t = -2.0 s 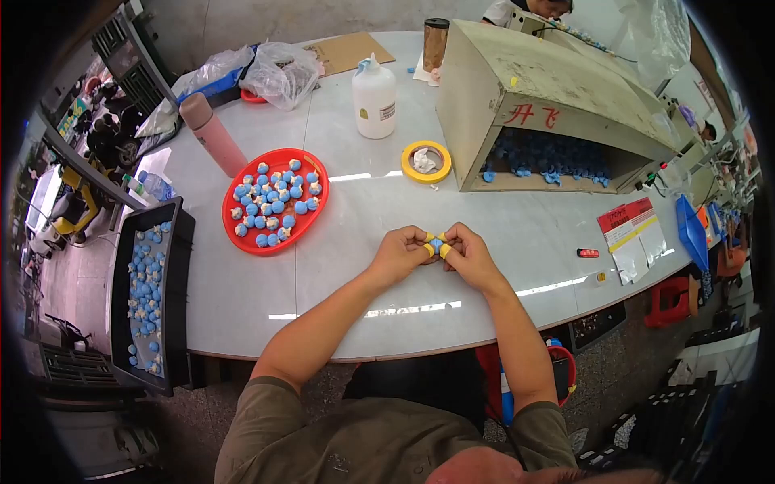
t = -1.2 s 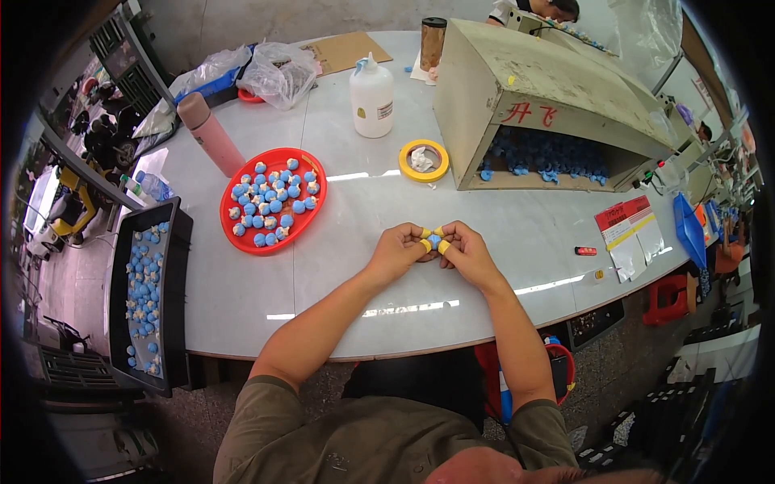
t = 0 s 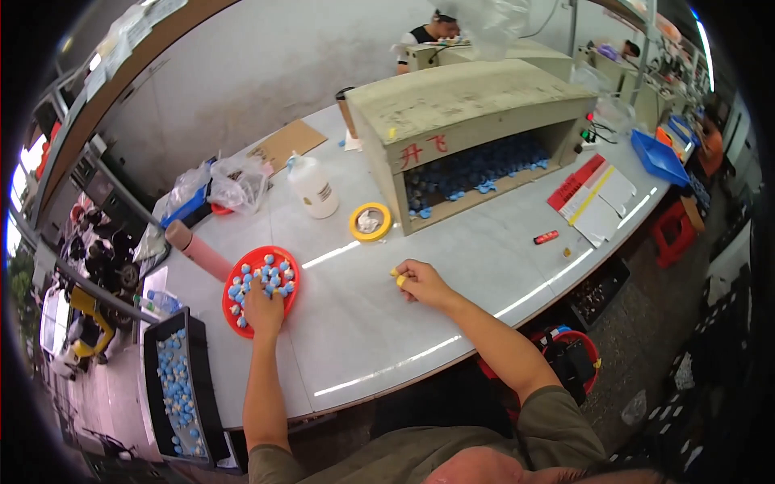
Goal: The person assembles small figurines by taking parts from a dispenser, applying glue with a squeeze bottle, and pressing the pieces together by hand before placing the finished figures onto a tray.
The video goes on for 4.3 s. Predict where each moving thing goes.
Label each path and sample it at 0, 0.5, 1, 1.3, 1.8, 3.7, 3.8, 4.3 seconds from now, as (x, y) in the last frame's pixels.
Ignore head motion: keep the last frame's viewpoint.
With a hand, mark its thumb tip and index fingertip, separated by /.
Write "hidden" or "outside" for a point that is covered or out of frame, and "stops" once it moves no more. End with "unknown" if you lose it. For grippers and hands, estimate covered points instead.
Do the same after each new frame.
small translucent glue squeeze bottle: (568, 252) (568, 252) (568, 252) (568, 252) (568, 252) (425, 310) (426, 310) (421, 316)
blue-haired figurine head: hidden (374, 287) (373, 297) (372, 290) (407, 297) (411, 308) stops
small blue figurine hair piece: hidden hidden hidden (443, 215) (411, 297) hidden hidden hidden
left hand: (274, 291)/(261, 277) (383, 292)/(376, 276) (383, 301)/(379, 287) (381, 291)/(380, 282) (405, 295)/(408, 290) (409, 307)/(415, 300) stops
right hand: (399, 282)/(395, 276) (437, 219)/(436, 214) (426, 196)/(421, 181) (441, 223)/(439, 211) (418, 307)/(410, 289) (424, 310)/(425, 298) (424, 310)/(425, 299) (418, 315)/(423, 307)

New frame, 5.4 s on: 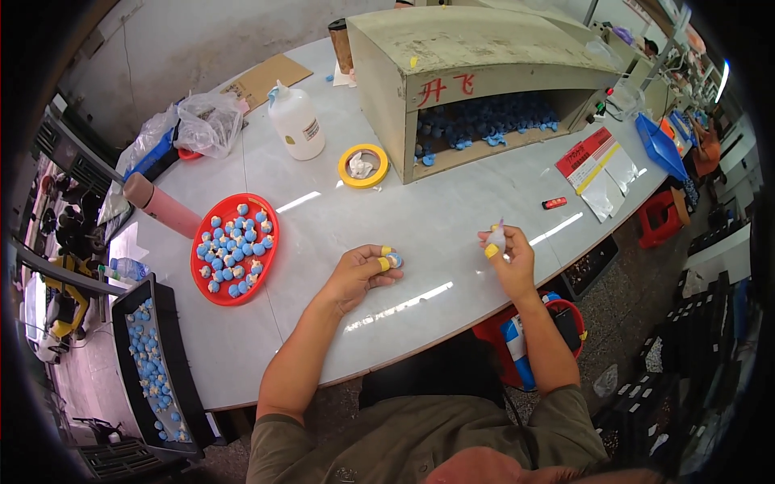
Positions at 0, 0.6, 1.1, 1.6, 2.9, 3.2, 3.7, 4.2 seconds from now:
small translucent glue squeeze bottle: (496, 240) (447, 258) (432, 282) (427, 284) (580, 215) stops
blue-haired figurine head: (394, 260) (395, 262) (401, 270) (401, 270) (388, 260) (401, 254) (403, 261) (385, 242)
left hand: (391, 258)/(395, 253) (393, 260)/(396, 255) (398, 268)/(402, 263) (398, 267)/(403, 263) (388, 258)/(389, 252) (400, 257)/(401, 250) (403, 263)/(405, 256) (384, 241)/(386, 237)
right hand: (489, 246)/(495, 228) (450, 263)/(452, 240) (422, 281)/(427, 270) (419, 282)/(423, 270) (570, 212)/(580, 212) (545, 200)/(549, 192) (507, 150)/(509, 136) (452, 233)/(445, 226)

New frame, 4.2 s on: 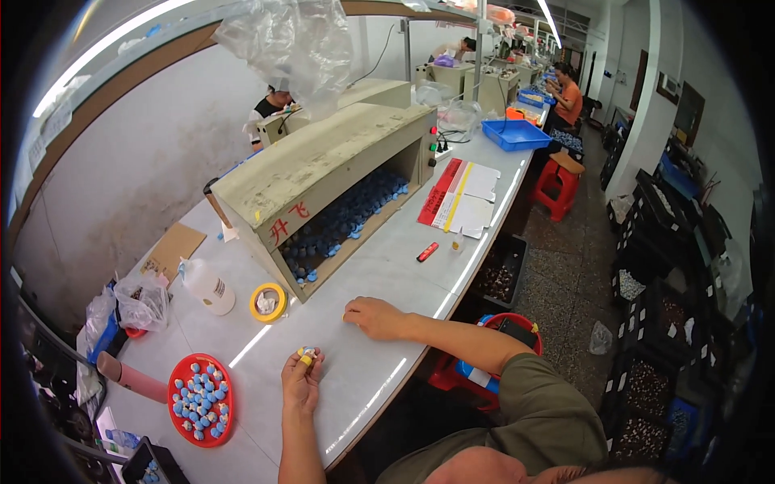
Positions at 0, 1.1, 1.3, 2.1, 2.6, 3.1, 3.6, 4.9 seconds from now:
blue-haired figurine head: (310, 353) (318, 353) (318, 348) (291, 354) (291, 356) (294, 355) (298, 354) (314, 347)
small blue figurine hair piece: hidden (379, 321) (378, 309) (298, 352) (298, 354) (297, 351) (301, 351) (316, 344)
left hand: (308, 353)/(309, 350) (317, 353)/(316, 348) (317, 349)/(316, 345) (288, 357)/(286, 353) (288, 359)/(289, 354) (289, 358)/(293, 352) (295, 359)/(299, 350) (311, 351)/(311, 343)
right hand: (359, 322)/(350, 320) (387, 321)/(375, 313) (383, 309)/(371, 306) (308, 350)/(298, 342) (308, 357)/(300, 348) (306, 349)/(300, 339) (307, 351)/(300, 342) (323, 345)/(314, 336)

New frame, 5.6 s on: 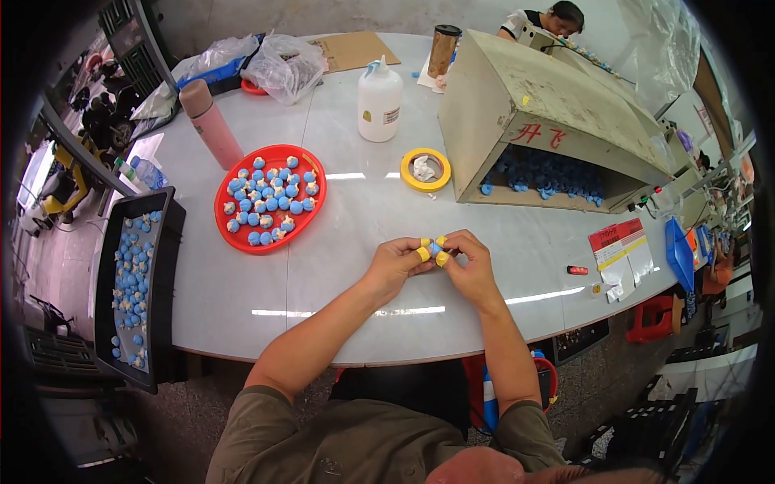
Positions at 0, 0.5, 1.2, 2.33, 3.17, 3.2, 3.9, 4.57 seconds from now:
blue-haired figurine head: (432, 249) (413, 246) stops
small blue figurine hair piece: (435, 248) (418, 245) hidden hidden hidden hidden hidden hidden
left hand: (428, 248)/(433, 244) (409, 238)/(418, 246) (414, 238)/(416, 242) (412, 244)/(415, 247) stops
right hand: (442, 254)/(444, 244) (419, 253)/(426, 244) (425, 239)/(426, 245) (430, 246)/(432, 251) stops

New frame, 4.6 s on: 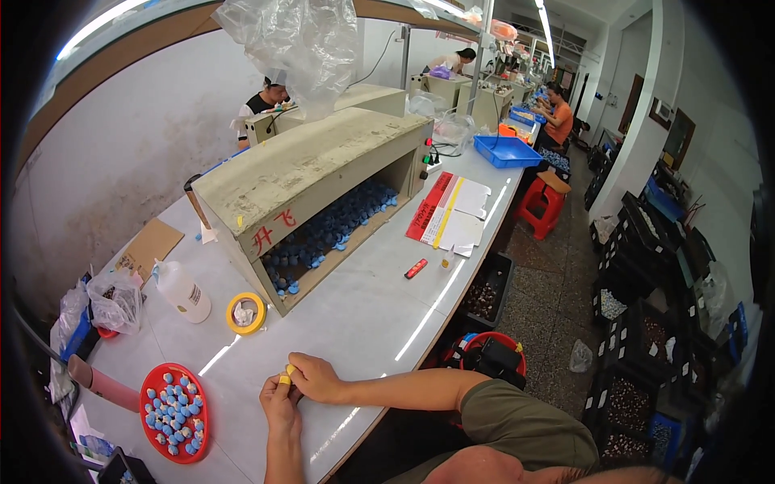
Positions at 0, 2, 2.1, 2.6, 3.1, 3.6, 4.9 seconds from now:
left hand: (284, 375)/(288, 375) (285, 375)/(289, 375) (285, 375)/(289, 375) (280, 365)/(277, 361) (292, 371)/(292, 364) stops

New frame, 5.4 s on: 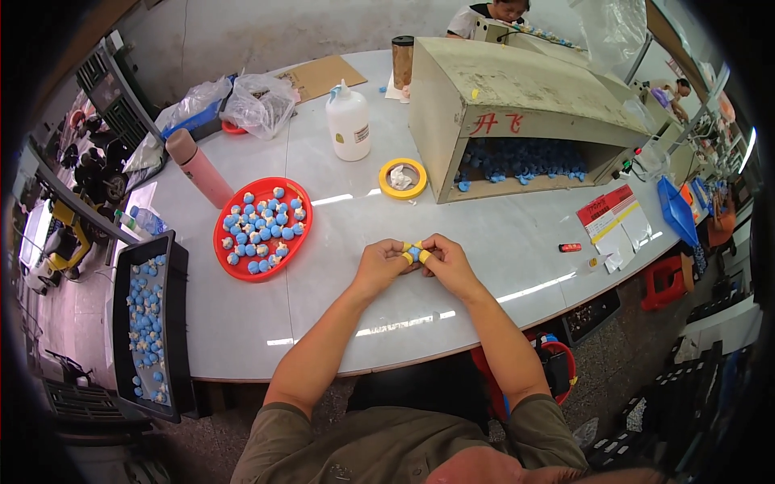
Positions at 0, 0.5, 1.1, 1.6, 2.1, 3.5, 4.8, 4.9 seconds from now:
blue-haired figurine head: (414, 253) (415, 254) (385, 234) hidden hidden hidden hidden hidden
small blue figurine hair piece: (414, 252) (415, 254) (387, 232) hidden hidden hidden hidden hidden
left hand: (408, 257)/(411, 249) (410, 256)/(410, 251) (389, 232)/(386, 228) (286, 220)/(267, 202) (379, 237)/(376, 223) (373, 232)/(383, 228) (377, 238)/(386, 235) (378, 239)/(386, 237)
right hand: (422, 254)/(421, 250) (420, 256)/(420, 251) (424, 247)/(419, 241) (408, 247)/(406, 240) (407, 244)/(403, 236) (410, 248)/(410, 245) (485, 212)/(484, 207) (505, 195)/(503, 185)

